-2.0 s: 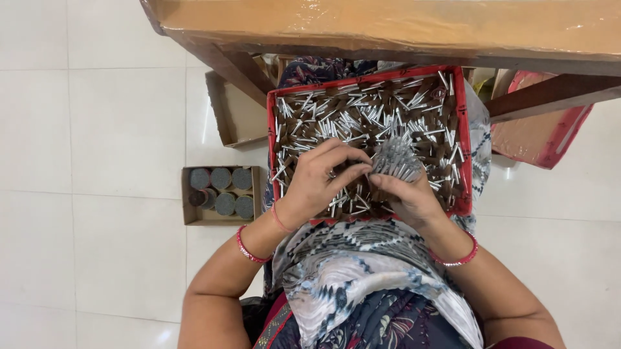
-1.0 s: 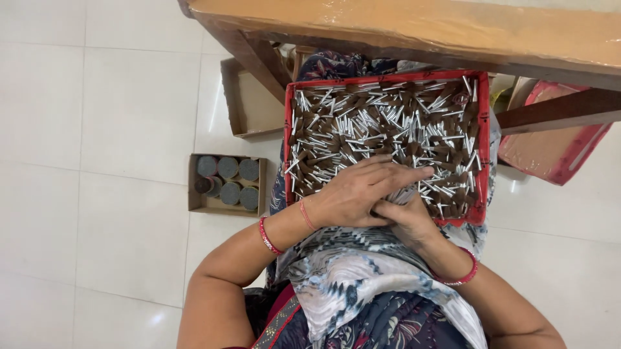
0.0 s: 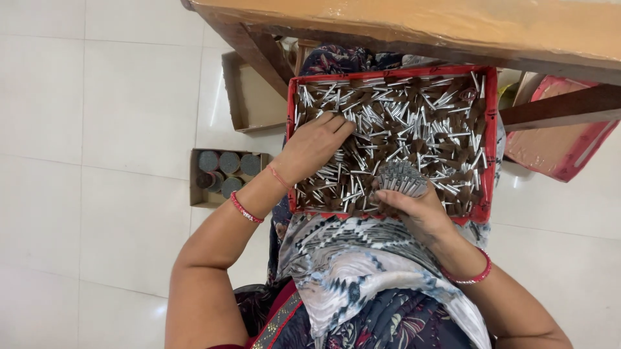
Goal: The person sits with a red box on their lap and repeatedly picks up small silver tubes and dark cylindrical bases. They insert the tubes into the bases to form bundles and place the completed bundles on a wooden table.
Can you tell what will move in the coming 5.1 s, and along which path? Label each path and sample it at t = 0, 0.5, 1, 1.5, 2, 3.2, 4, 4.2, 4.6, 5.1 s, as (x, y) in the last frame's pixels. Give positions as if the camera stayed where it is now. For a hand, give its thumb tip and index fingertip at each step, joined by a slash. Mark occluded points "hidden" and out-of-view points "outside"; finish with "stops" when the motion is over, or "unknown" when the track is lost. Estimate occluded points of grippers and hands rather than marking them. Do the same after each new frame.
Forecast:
large bundle of silver tubes with brown bristles: (401, 180) (401, 178) (400, 171) (417, 162) (421, 161) (407, 171) (413, 175) (405, 186) (399, 200) (410, 167)
left hand: (333, 143)/(348, 128) (334, 140)/(343, 128) (374, 186)/(392, 174) (376, 172)/(379, 148) (385, 175)/(396, 151) (379, 115)/(385, 104) (402, 213)/(429, 146) (391, 214)/(427, 174) (388, 225)/(417, 189) (306, 128)/(303, 116)
right hand: (385, 194)/(381, 183) (386, 191)/(382, 180) (401, 171)/(390, 174) (400, 171)/(400, 159) (404, 169)/(405, 155) (386, 186)/(386, 163) (383, 182)/(383, 153) (380, 189)/(380, 163) (378, 209)/(375, 179) (391, 181)/(390, 166)

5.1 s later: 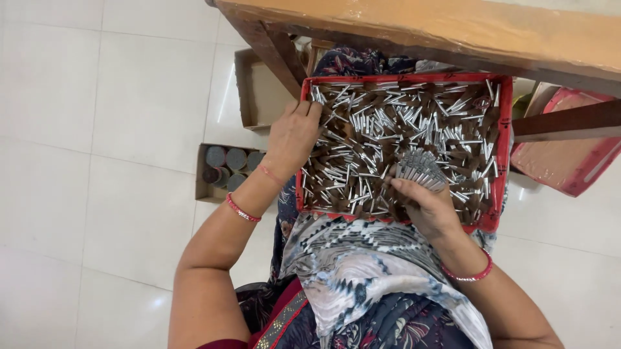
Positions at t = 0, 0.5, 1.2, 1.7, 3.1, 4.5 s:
large bundle of silver tubes with brown bristles: (420, 170) (398, 156) (420, 159) (420, 151) stops
left hand: (317, 126)/(315, 114) (369, 167)/(367, 156) (340, 150)/(338, 139) (377, 171)/(382, 149) (387, 185)/(384, 153) (396, 168)/(400, 154)
right hand: (400, 183)/(400, 169) (382, 159)/(383, 150) (399, 168)/(403, 155) (403, 156)/(404, 148) (411, 156)/(407, 145) (407, 163)/(408, 150)

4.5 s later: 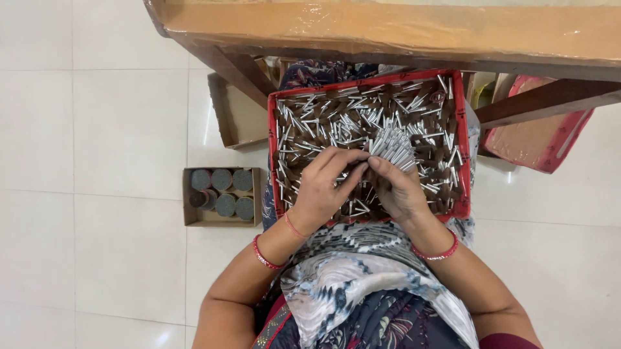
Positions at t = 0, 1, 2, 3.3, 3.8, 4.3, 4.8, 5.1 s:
large bundle of silver tubes with brown bristles: (391, 150) (384, 179) (390, 151) (395, 135) (376, 159) (392, 150) (387, 167) (392, 171)
thin rubber band: hidden hidden hidden (330, 161) (394, 160) (391, 174) (387, 181) hidden
left hand: (363, 168)/(365, 154) (371, 203)/(395, 168) (382, 187)/(408, 129) (322, 154)/(337, 144) (392, 195)/(387, 122) (359, 175)/(364, 122) (380, 198)/(403, 134) (383, 201)/(413, 153)
right hand: (377, 162)/(378, 149) (358, 183)/(357, 161) (375, 175)/(375, 148) (376, 159)/(373, 122) (374, 166)/(386, 124) (367, 166)/(386, 137) (366, 182)/(370, 145) (369, 182)/(373, 143)

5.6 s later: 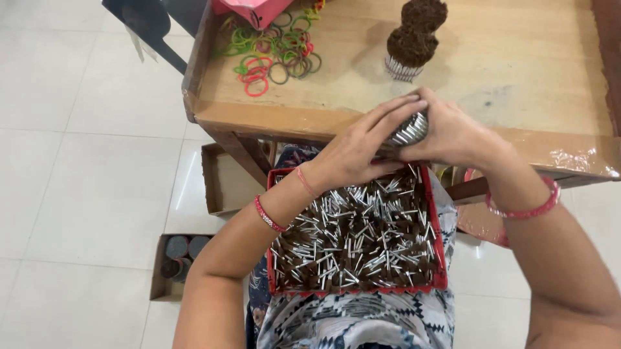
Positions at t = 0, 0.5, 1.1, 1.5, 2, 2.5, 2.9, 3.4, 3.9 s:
large bundle of silver tubes with brown bristles: (408, 129) (377, 76) (401, 60) (388, 54) (379, 64) (382, 74) (384, 83) (385, 66) (378, 53)
left hand: (401, 169)/(422, 102) (375, 107)/(353, 55) (441, 63)/(430, 22) (385, 85)/(403, 39) (381, 98)/(379, 22) (427, 52)/(424, 9) (424, 33)/outside (396, 100)/(395, 35) (379, 81)/(386, 34)
right hand: (400, 153)/(404, 102) (384, 70)/(408, 42) (441, 70)/(444, 60) (441, 69)/(448, 58) (391, 104)/(402, 62) (386, 109)/(405, 69) (395, 104)/(405, 72) (417, 94)/(416, 67) (416, 92)/(417, 68)

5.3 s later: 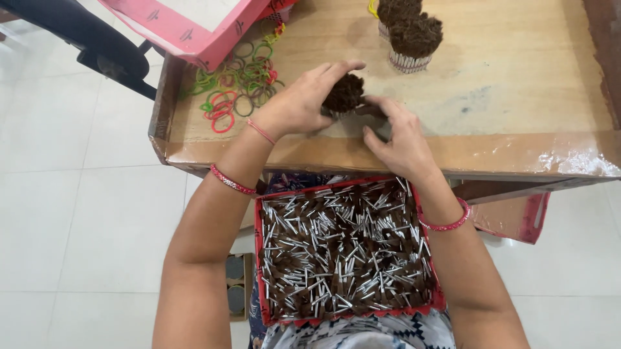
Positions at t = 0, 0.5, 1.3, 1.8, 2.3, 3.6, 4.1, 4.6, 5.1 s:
large bundle of silver tubes with brown bristles: (343, 94) (344, 71) hidden hidden hidden hidden hidden hidden hidden
small bunch of silver tubes with brown bristles: hidden hidden hidden hidden (338, 235) (341, 244) (341, 246) (330, 249) (339, 263)
left hand: (336, 115)/(358, 59) (357, 89)/(352, 50) (283, 207)/(282, 201) (311, 214)/(307, 199) (324, 241)/(323, 231) (316, 243)/(312, 233) (314, 235)/(314, 223) (314, 256)/(317, 248) (307, 246)/(305, 227)
right hand: (366, 128)/(364, 96) (388, 116)/(385, 96) (406, 246)/(411, 225) (413, 246)/(414, 228) (346, 247)/(344, 235) (345, 245)/(335, 237) (340, 249)/(330, 243) (344, 249)/(331, 254) (336, 263)/(329, 272)

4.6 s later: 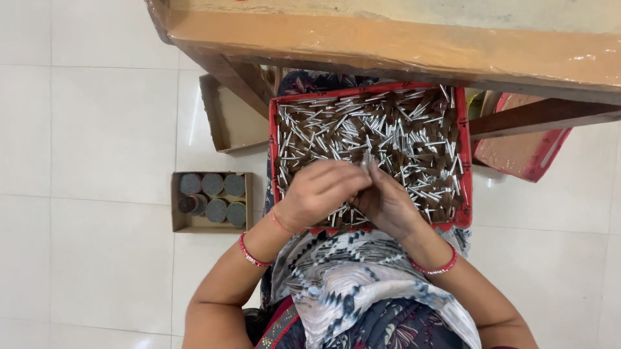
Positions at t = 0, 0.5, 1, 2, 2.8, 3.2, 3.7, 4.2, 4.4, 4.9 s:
small bunch of silver tubes with brown bristles: (366, 167) (371, 180) (366, 165) (375, 165) (379, 158) (374, 165) (374, 159) (374, 160) (356, 175) (371, 187)
left hand: (352, 179)/(358, 171) (337, 161)/(336, 139) (341, 173)/(341, 161) (325, 131)/(319, 124) (349, 179)/(350, 170) (335, 160)/(336, 149) (341, 189)/(356, 178) (341, 185)/(344, 173) (337, 181)/(336, 171) (352, 138)/(354, 120)
right hand: (378, 165)/(360, 168) (368, 180)/(358, 189) (364, 169)/(354, 171) (371, 167)/(360, 169) (372, 157)/(360, 153) (370, 163)/(355, 165) (370, 159)/(357, 158) (369, 159)/(351, 159) (351, 181)/(339, 182) (360, 192)/(357, 201)

